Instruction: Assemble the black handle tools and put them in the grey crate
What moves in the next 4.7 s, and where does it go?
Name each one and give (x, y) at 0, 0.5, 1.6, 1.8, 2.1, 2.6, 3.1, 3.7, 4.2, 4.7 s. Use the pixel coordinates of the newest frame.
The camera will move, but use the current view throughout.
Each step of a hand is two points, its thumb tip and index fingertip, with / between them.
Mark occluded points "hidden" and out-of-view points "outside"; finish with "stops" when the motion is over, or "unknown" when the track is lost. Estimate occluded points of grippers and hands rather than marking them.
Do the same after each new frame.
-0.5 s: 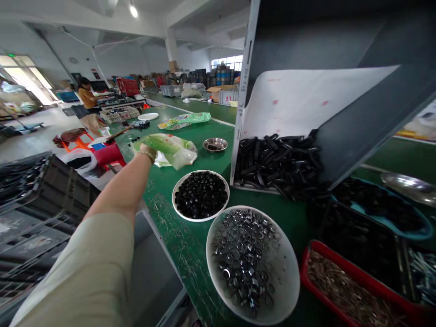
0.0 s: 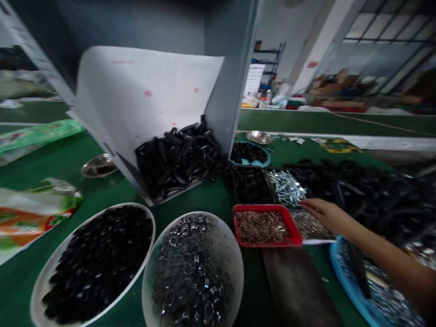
silver bolt: hidden hidden (350, 270) (364, 307) outside outside outside hidden hidden (284, 257)
small black plastic cap: hidden hidden hidden (355, 306) outside outside outside (324, 324) (310, 293) (299, 271)
right hand: (304, 208)/(299, 207) (298, 196)/(294, 197) (359, 277)/(353, 270) (366, 313)/(361, 307) outside outside outside (334, 326)/(310, 306) unknown

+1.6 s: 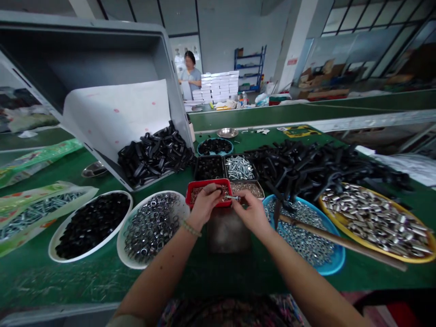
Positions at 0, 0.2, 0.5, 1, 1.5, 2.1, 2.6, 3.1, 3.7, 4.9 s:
silver bolt: (230, 197) (232, 214) (237, 236) (229, 230) (229, 239) hidden hidden (215, 208) (232, 220) (297, 235)
small black plastic cap: hidden (222, 212) (230, 237) (225, 228) (224, 244) (220, 234) (221, 223) (221, 214) (239, 228) (301, 243)
left hand: (220, 189)/(220, 186) (226, 215)/(224, 206) (231, 235)/(230, 220) (231, 244)/(226, 223) (222, 245)/(224, 237) (212, 236)/(216, 228) (139, 138)/(134, 137) (159, 156)/(151, 152) (175, 205)/(177, 203) (275, 217)/(278, 215)
right hand: (233, 199)/(233, 198) (232, 217)/(231, 215) (234, 238)/(231, 236) (230, 238)/(226, 233) (231, 232)/(234, 235) (221, 231)/(218, 228) unknown

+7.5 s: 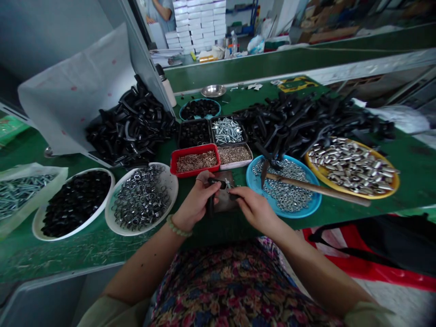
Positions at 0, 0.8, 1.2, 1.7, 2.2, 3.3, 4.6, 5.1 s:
black curved handle body: (214, 188) (218, 201) (214, 199) (220, 199) (219, 192) (219, 192) (219, 180) (218, 184)
wooden-handled hammer: (307, 186) (307, 186) (307, 186) (307, 186) (307, 186) (270, 188) (294, 196) (294, 196)
left hand: (222, 184)/(213, 177) (231, 210)/(223, 195) (223, 208)/(216, 182) (221, 202)/(226, 187) (219, 201)/(217, 179) (220, 200)/(215, 177) (228, 178)/(217, 167) (218, 172)/(215, 170)
right hand: (238, 201)/(227, 194) (235, 211)/(233, 199) (222, 205)/(229, 199) (205, 155)/(206, 159) (216, 171)/(215, 172) (263, 188)/(259, 182) (350, 158)/(342, 156) (347, 143)/(343, 148)

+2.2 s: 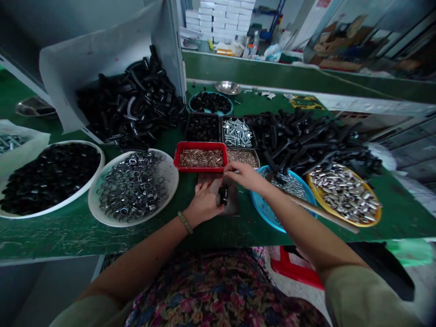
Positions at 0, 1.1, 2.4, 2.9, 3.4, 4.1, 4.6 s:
black curved handle body: (223, 194) (222, 194) (223, 184) (225, 188) (218, 183) (227, 186) (222, 189)
wooden-handled hammer: (313, 208) (278, 201) (301, 214) stops
shiny metal sleeve: hidden hidden hidden (353, 182) (232, 183) (230, 180) (229, 178)
left hand: (221, 203)/(223, 181) (223, 203)/(221, 178) (241, 185)/(229, 169) (232, 175)/(226, 172) (228, 189)/(221, 166) (244, 194)/(243, 188) (234, 184)/(231, 184)
right hand: (224, 172)/(223, 173) (270, 199)/(265, 192) (348, 184)/(340, 181) (357, 171)/(350, 175) (236, 182)/(234, 179) (244, 190)/(240, 184) (289, 162)/(291, 161)

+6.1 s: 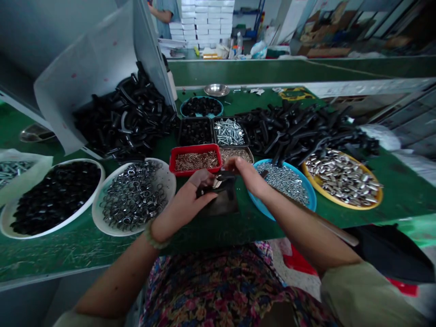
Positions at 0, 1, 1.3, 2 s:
black curved handle body: (206, 189) (213, 202) (213, 202) (219, 201)
wooden-handled hammer: (320, 221) (320, 221) (320, 221) (294, 208)
shiny metal sleeve: (217, 183) (226, 196) stops
black curved lever: (225, 174) (215, 187) (215, 188) (223, 187)
left hand: (217, 188)/(219, 177) (205, 153)/(207, 154) (202, 154)/(206, 155) (218, 191)/(223, 188)
right hand: (225, 160)/(221, 170) (234, 186)/(231, 187) (233, 190)/(233, 192) (262, 187)/(263, 182)

